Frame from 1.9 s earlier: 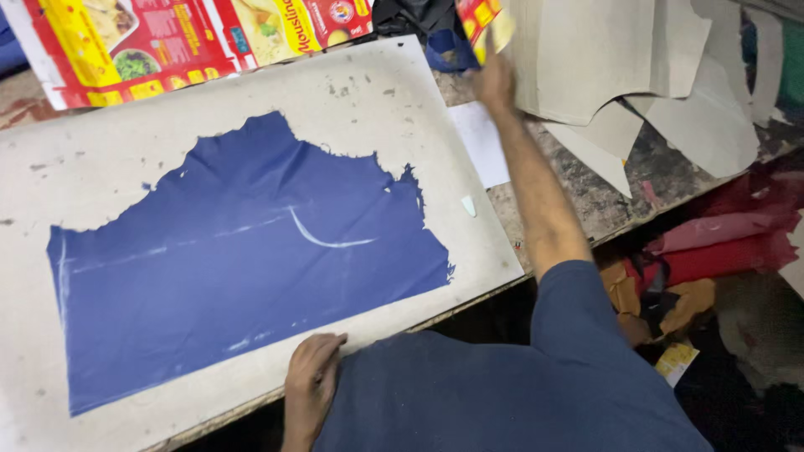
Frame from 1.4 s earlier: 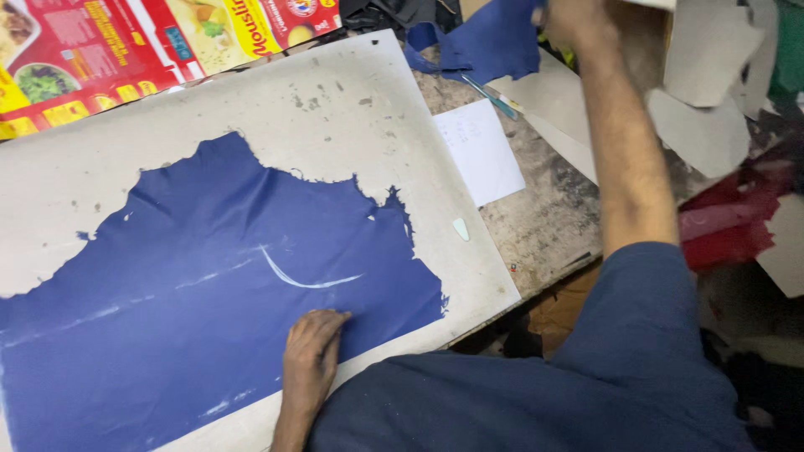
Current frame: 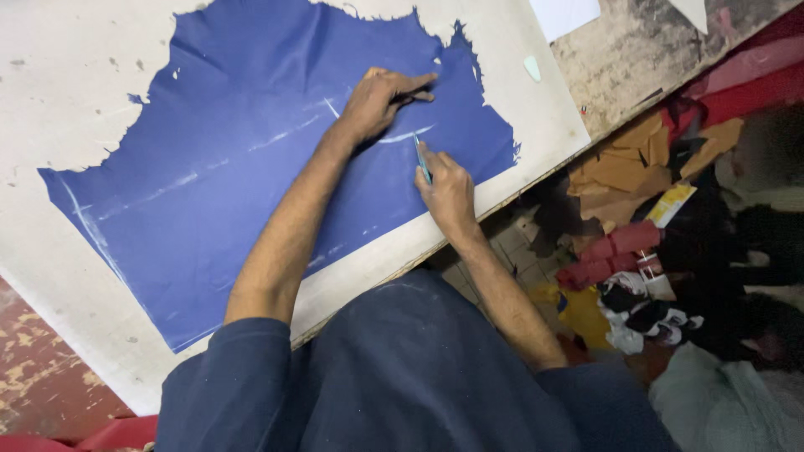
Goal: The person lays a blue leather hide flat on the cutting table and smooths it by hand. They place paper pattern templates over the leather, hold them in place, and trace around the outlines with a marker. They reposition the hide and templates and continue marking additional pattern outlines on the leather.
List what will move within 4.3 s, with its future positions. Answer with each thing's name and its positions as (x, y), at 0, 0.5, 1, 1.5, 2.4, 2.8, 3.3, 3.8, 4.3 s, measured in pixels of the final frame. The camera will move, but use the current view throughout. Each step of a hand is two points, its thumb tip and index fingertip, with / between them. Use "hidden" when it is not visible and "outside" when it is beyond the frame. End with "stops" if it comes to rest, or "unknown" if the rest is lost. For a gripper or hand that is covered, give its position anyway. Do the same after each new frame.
teal utility knife: (423, 161) (428, 162) (429, 224) (486, 187) (353, 212) (360, 203) (446, 159) (376, 98) (347, 102)
left hand: (410, 94)/(440, 75) (424, 118)/(445, 119) (419, 113)/(444, 119) (436, 229)/(426, 166) (291, 239)/(249, 250) (287, 240)/(248, 251) (288, 236)/(242, 246) (420, 177)/(420, 157) (311, 84)/(317, 50)
right hand: (420, 171)/(424, 143) (421, 170)/(425, 143) (425, 228)/(429, 200) (481, 206)/(481, 177) (358, 218)/(341, 223) (370, 210)/(351, 213) (453, 164)/(428, 173) (362, 100)/(346, 79) (351, 112)/(337, 90)

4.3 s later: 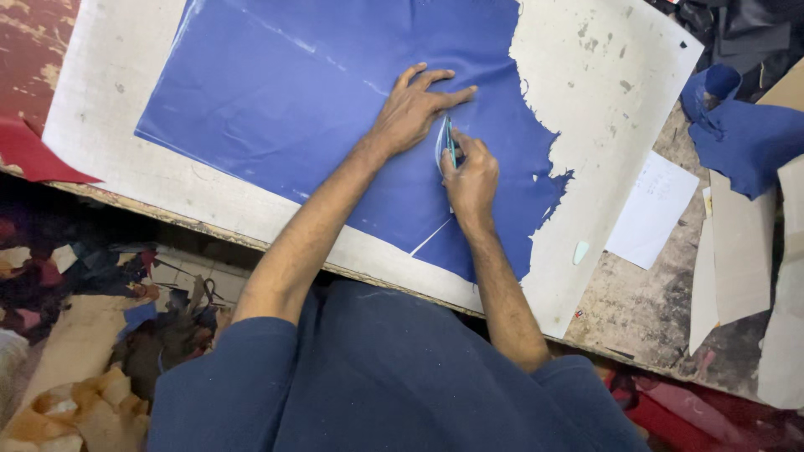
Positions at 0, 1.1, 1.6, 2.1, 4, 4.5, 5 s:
small blue leather panel with curved notch: (289, 119) (289, 119) (289, 119) (289, 119) (289, 119) (314, 135) (295, 136)
teal utility knife: (450, 142) (472, 198) (492, 202) (519, 108) (483, 129) (474, 100) (355, 5)
left hand: (444, 106)/(472, 93) (448, 93)/(475, 75) (414, 113)/(414, 73) (436, 221)/(433, 158) unknown
right hand: (445, 151)/(454, 128) (467, 205)/(461, 185) (501, 210)/(480, 193) (514, 128)/(508, 99) (488, 134)/(463, 115) (494, 101)/(476, 99) (368, 19)/outside

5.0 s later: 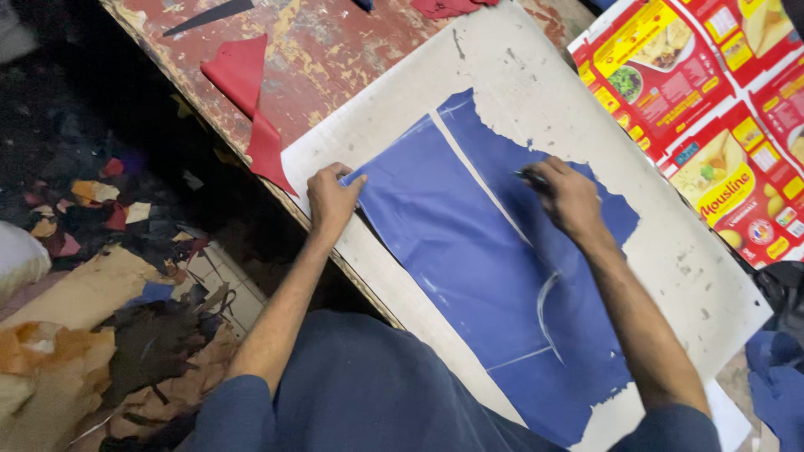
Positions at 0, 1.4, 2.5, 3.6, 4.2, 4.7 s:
chalk-marked blue leather hide with ragged edge: (580, 245) (580, 245) (580, 245) (580, 244) (712, 396) outside
small blue leather panel with curved notch: (446, 239) (445, 231) (430, 256) outside stops
teal utility knife: (533, 178) (475, 99) (528, 351) (538, 415) (789, 403) (758, 378)
left hand: (364, 178)/(352, 178) (361, 186)/(355, 197) (407, 214)/(418, 195) (551, 176)/(544, 136) (706, 359)/(708, 343) outside
right hand: (536, 190)/(528, 172) (468, 112)/(464, 100) (607, 351)/(554, 300) (536, 420)/(541, 416) (776, 383)/(770, 379) (748, 376)/(755, 373)

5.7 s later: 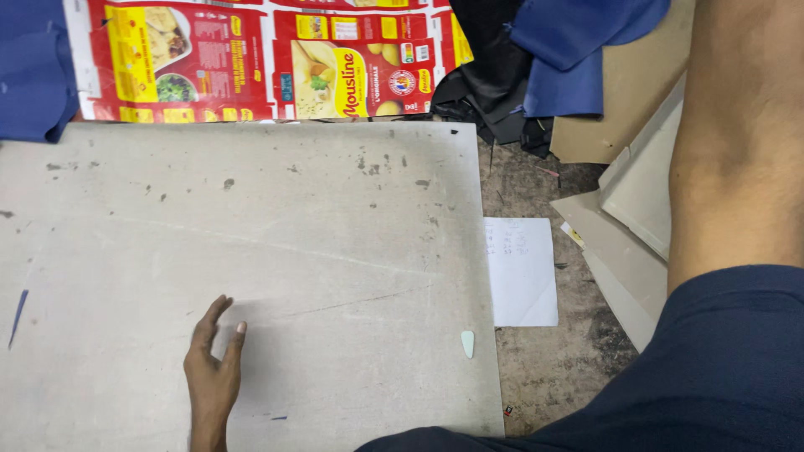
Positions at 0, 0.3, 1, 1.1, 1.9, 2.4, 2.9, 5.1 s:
pale tailor's chalk: (467, 343) (467, 343) (580, 269) hidden hidden hidden hidden hidden
small blue leather scrap with loop: (611, 70) (625, 35) hidden hidden hidden hidden hidden hidden
left hand: (241, 327)/(222, 303) (191, 402)/(132, 393) outside/(365, 397) (302, 418)/(267, 388) outside outside outside (30, 404)/(43, 384)
right hand: (544, 37)/(550, 21) (609, 19)/outside (538, 272)/(554, 256) (533, 267)/(571, 250) outside (93, 428)/(75, 419) (123, 395)/(116, 357) unknown

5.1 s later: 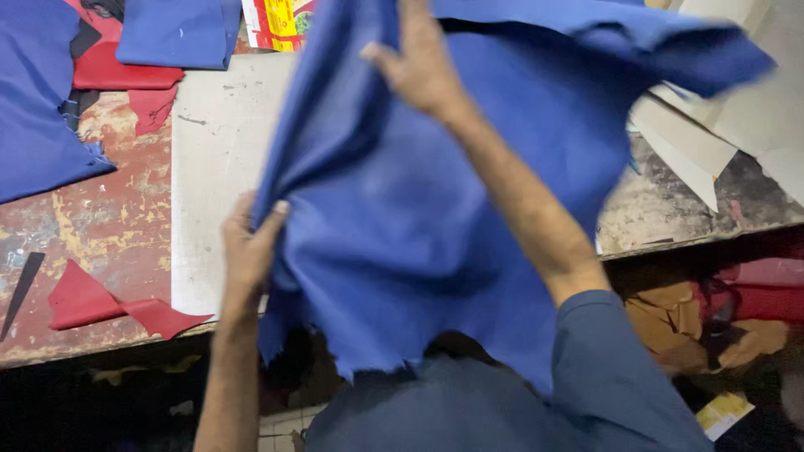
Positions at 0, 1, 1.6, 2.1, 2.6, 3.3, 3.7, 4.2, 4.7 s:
large blue leather hide: (452, 201) (333, 183) (353, 246) (362, 259) (359, 230) (372, 247) (394, 244) stops
left hand: (289, 211)/(288, 203) (191, 269)/(179, 258) (234, 379)/(221, 387) (273, 412)/(243, 416) (452, 293)/(461, 251) (262, 146)/(240, 140) (255, 157)/(242, 152) (250, 140)/(241, 141) (264, 18)/(237, 7)

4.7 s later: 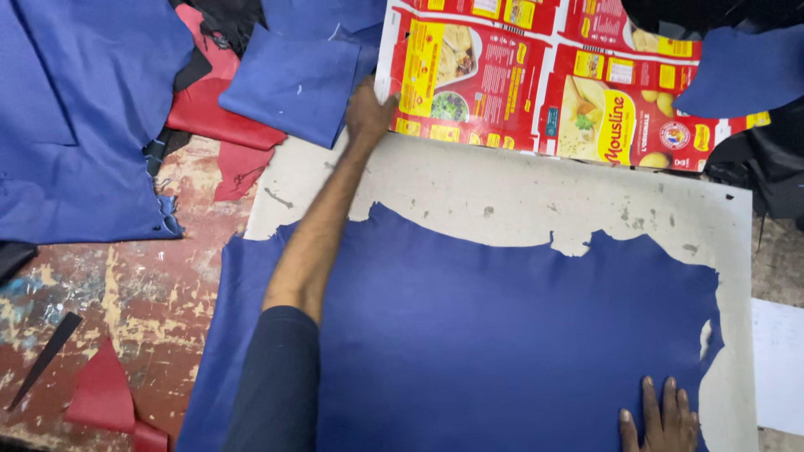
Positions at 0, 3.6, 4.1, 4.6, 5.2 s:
long light-blue leather pattern panel: hidden (476, 331) (441, 344) (483, 368) (475, 365)
right hand: (621, 407)/(647, 375) outside outside (689, 438)/(720, 428) (597, 439)/(636, 424)

